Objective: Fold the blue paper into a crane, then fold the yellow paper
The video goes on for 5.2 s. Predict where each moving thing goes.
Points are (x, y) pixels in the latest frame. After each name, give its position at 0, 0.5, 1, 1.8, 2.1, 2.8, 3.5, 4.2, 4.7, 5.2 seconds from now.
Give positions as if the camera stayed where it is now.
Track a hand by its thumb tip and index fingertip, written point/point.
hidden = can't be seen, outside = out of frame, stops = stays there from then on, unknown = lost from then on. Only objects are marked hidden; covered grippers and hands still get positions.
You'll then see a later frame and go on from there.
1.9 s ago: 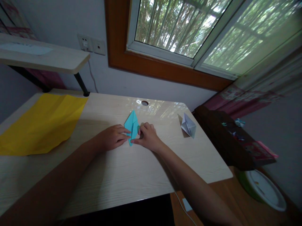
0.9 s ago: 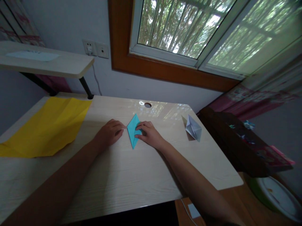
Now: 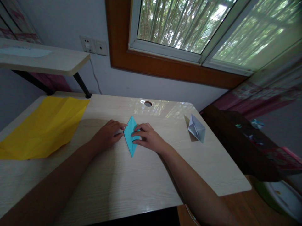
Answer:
folded blue origami paper: (131, 135) (131, 138) (129, 142) (128, 142) (128, 142) (128, 141) (129, 140) (133, 134) stops
left hand: (122, 134)/(128, 128) (124, 137)/(127, 135) (126, 140)/(126, 137) (127, 137)/(126, 136) (127, 136)/(126, 135) (126, 135)/(125, 134) (126, 134)/(127, 131) (130, 142)/(135, 139) (131, 142)/(134, 138) (131, 145)/(134, 138)
right hand: (134, 144)/(132, 137) (134, 148)/(131, 142) (133, 150)/(130, 146) (132, 151)/(130, 149) (130, 152)/(128, 145) (129, 155)/(129, 146) (129, 158)/(130, 146) (132, 149)/(136, 141) (132, 155)/(135, 143) (134, 156)/(136, 144)

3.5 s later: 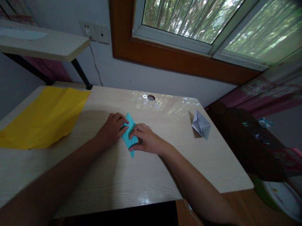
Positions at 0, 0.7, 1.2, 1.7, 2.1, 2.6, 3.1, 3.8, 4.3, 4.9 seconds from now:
folded blue origami paper: (130, 134) (135, 128) stops
left hand: (127, 127)/(128, 124) (131, 136)/(136, 133) (132, 136)/(136, 132) (132, 138)/(136, 132) (132, 146)/(137, 131) (132, 145)/(137, 129) (133, 144)/(137, 126) (134, 146)/(135, 129) (134, 146)/(135, 125) (134, 146)/(134, 124)
right hand: (130, 152)/(131, 139) (133, 143)/(137, 135) (133, 149)/(136, 137) (135, 150)/(137, 138) (136, 146)/(137, 139) (135, 145)/(138, 139) (134, 145)/(137, 139) (136, 139)/(135, 136) (135, 139)/(134, 128) (135, 139)/(134, 127)

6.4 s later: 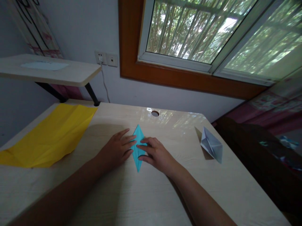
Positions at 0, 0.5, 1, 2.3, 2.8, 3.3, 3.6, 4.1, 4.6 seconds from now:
left hand: (131, 151)/(137, 143) (132, 151)/(137, 146) (130, 151)/(137, 144) (132, 151)/(138, 148) (132, 159)/(138, 158) (132, 159)/(140, 157) stops
right hand: (139, 160)/(136, 147) (139, 160)/(136, 147) (139, 159)/(136, 147) (143, 158)/(138, 149) (142, 156)/(138, 148) (140, 155)/(140, 149) (141, 151)/(140, 150) (141, 150)/(140, 149) (140, 149)/(139, 144)

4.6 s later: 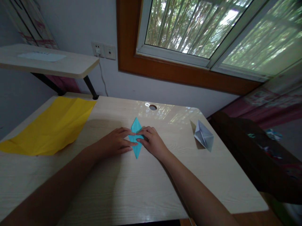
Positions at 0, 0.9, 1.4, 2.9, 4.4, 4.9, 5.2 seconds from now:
left hand: (131, 149)/(138, 145) (133, 152)/(141, 149) (133, 155)/(139, 154) (130, 139)/(136, 130) (131, 141)/(132, 139) (130, 140)/(134, 138) (129, 138)/(132, 136)
right hand: (138, 140)/(136, 136) (142, 136)/(139, 133) (142, 136)/(139, 133) (142, 138)/(137, 134) (144, 136)/(144, 137) (143, 136)/(144, 137) (146, 132)/(144, 131)

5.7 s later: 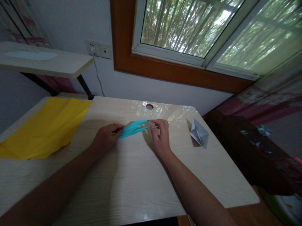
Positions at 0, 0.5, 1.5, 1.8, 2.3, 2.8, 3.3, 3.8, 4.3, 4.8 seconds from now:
folded blue origami paper: (134, 128) (134, 126) (137, 134) (136, 135) (136, 133) (135, 127) stops
left hand: (122, 131)/(125, 128) (125, 129)/(125, 126) (132, 142)/(130, 125) (134, 144)/(130, 123) (135, 142)/(126, 121) (131, 135)/(124, 120) (131, 136)/(126, 120) (130, 136)/(127, 120) (130, 138)/(133, 136) (131, 139)/(131, 139)
right hand: (153, 126)/(151, 122) (140, 133)/(145, 134) (138, 134)/(148, 130) (138, 135)/(146, 131) (139, 134)/(145, 131) (142, 134)/(139, 130) (144, 135)/(138, 131) (139, 137)/(138, 134) (138, 137)/(139, 135) (140, 135)/(141, 130)

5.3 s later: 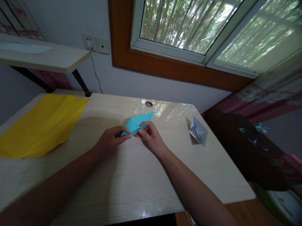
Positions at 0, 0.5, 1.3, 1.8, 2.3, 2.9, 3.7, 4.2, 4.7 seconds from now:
folded blue origami paper: (136, 124) (138, 124) (140, 125) (141, 126) (142, 125) (142, 125) (135, 124) (137, 124) (129, 119)
left hand: (130, 137)/(130, 134) (132, 142)/(132, 134) (133, 143)/(130, 120) (134, 144)/(128, 120) (135, 146)/(130, 121) (134, 146)/(131, 122) (134, 141)/(123, 117) (134, 142)/(124, 117) (130, 135)/(120, 114)
right hand: (140, 131)/(142, 127) (139, 131)/(143, 127) (146, 125)/(150, 120) (147, 124)/(151, 120) (148, 123)/(152, 120) (148, 124)/(152, 120) (141, 127)/(150, 114) (135, 130)/(135, 132) (131, 122)/(134, 126)

